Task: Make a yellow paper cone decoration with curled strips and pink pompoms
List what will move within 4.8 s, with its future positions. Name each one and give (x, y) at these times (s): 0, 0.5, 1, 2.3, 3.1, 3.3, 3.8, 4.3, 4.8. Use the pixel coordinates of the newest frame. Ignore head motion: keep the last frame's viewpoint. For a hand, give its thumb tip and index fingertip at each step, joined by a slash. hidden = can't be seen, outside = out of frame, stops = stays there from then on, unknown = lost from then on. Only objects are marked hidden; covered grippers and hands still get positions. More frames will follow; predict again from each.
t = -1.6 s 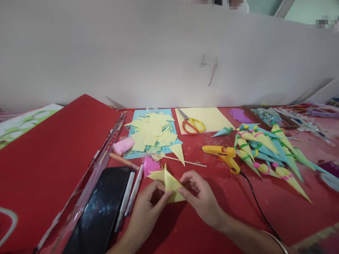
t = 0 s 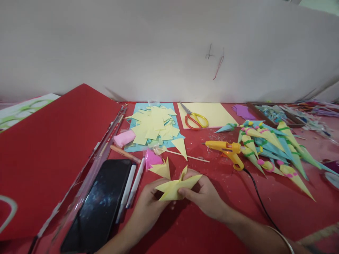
stack of yellow paper triangles: (177, 188) (181, 185) (178, 187) (178, 189) (180, 194) (180, 186) (178, 183) (174, 179) (183, 191)
left hand: (179, 192)/(178, 200) (167, 187)/(180, 187) (176, 186)/(179, 197) (179, 191)/(180, 199) (180, 194)/(176, 205) (177, 189)/(168, 208) (175, 187)/(170, 209) (169, 182)/(162, 203) (176, 193)/(166, 217)
right hand: (178, 190)/(182, 190) (180, 186)/(186, 188) (177, 192)/(184, 198) (179, 188)/(183, 191) (182, 187)/(190, 198) (184, 181)/(189, 192) (177, 196)/(179, 197) (178, 191)/(181, 203) (178, 197)/(175, 199)

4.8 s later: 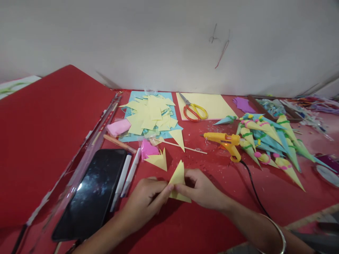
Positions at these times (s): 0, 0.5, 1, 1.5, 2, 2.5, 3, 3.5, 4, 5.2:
stack of yellow paper triangles: (179, 181) (181, 202) (182, 201) (170, 177) (173, 179) (178, 178) (180, 180) (177, 184) (179, 177) (177, 175)
left hand: (171, 184)/(161, 206) (175, 187)/(165, 203) (175, 189)/(162, 203) (163, 172)/(158, 190) (166, 175)/(163, 195) (175, 187)/(170, 206) (174, 183)/(172, 208) (175, 184)/(168, 200) (170, 177)/(167, 195) (172, 181)/(170, 201)
right hand: (173, 187)/(171, 189) (175, 182)/(174, 188) (180, 171)/(192, 188) (175, 200)/(172, 164) (174, 191)/(169, 182) (177, 177)/(181, 180) (177, 178)/(180, 175) (176, 180)/(189, 189) (181, 173)/(190, 184) (176, 181)/(185, 181)

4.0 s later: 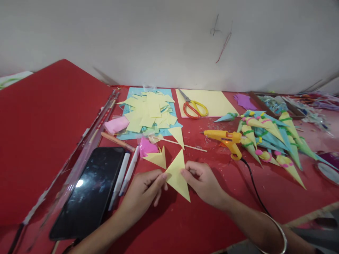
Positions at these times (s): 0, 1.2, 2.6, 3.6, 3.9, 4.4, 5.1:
stack of yellow paper triangles: (178, 176) (176, 173) (181, 177) (173, 172) (170, 174) (172, 169) (172, 170)
left hand: (169, 175)/(166, 193) (171, 180)/(169, 200) (175, 189)/(172, 199) (174, 185)/(170, 198) (174, 184)/(175, 193) (170, 179)/(165, 199) (169, 183)/(162, 203)
right hand: (180, 171)/(189, 182) (175, 179)/(184, 179) (172, 182)/(176, 187) (177, 175)/(182, 189) (177, 179)/(181, 195) (178, 174)/(182, 188) (178, 175)/(182, 184)

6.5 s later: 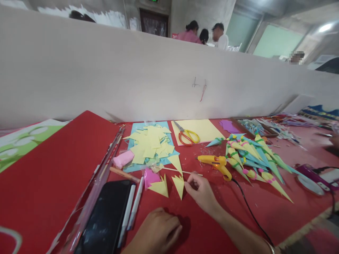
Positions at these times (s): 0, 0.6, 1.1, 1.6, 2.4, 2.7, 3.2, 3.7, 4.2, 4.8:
stack of yellow paper triangles: (179, 186) (179, 185) (178, 185) (178, 185) (178, 185) (178, 185) (178, 185) (178, 186) (171, 187) (169, 185)
stack of yellow paper triangles: (160, 187) (160, 187) (160, 187) (166, 184) (175, 191) (174, 197) (172, 193) (162, 181) (162, 181) (159, 181)
left hand: (179, 223)/(175, 236) (177, 220)/(173, 231) (169, 203)/(171, 205) (158, 186)/(160, 182) (173, 193)/(174, 180) (174, 198)/(175, 192) (177, 199)/(177, 208) (165, 187)/(164, 197) (165, 187)/(164, 198) (162, 188)/(158, 193)
right hand: (186, 182)/(191, 189) (163, 191)/(160, 186) (192, 179)/(189, 177) (192, 191)/(190, 198) (182, 190)/(178, 187) (179, 195)/(178, 193) (179, 196)/(182, 196) (185, 192)/(174, 188) (181, 190)/(173, 191) (194, 181)/(187, 182)

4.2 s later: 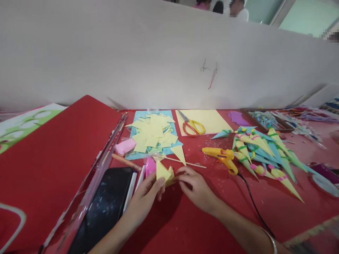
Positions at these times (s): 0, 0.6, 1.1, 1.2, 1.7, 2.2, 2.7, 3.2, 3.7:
stack of yellow paper triangles: (162, 172) (159, 172) (151, 169) (151, 168) (162, 179) (174, 187) (176, 186) (178, 193) (179, 195)
thin wooden stick: (186, 163) (181, 168) (178, 167) (170, 174) (179, 178) (191, 188) (192, 186) (196, 184) (194, 190)
left hand: (165, 178)/(164, 188) (162, 179)/(157, 183) (154, 176)/(148, 183) (153, 174)/(148, 184) (161, 186)/(162, 192) (171, 194)/(171, 207) (169, 189)/(166, 212) (171, 190)/(171, 209) (171, 198)/(168, 206)
right hand: (182, 181)/(173, 181) (196, 173)/(188, 173) (190, 171)/(183, 172) (189, 173)/(180, 172) (189, 176)/(179, 174) (175, 196)/(178, 197) (177, 191)/(178, 196) (176, 193)/(176, 195) (175, 198)/(174, 201)

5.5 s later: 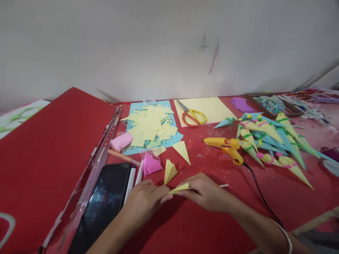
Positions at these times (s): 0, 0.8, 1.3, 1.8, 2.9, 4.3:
stack of yellow paper triangles: (181, 188) (178, 195) (176, 194) (179, 195) (173, 188) (174, 180)
thin wooden stick: (197, 189) (197, 195) (201, 191) (198, 193) (205, 189) (195, 183)
left hand: (172, 194)/(165, 200) (171, 197)/(165, 203) (170, 185)/(165, 209) (172, 192)/(163, 208) (171, 180)/(165, 204) (166, 181)/(166, 190)

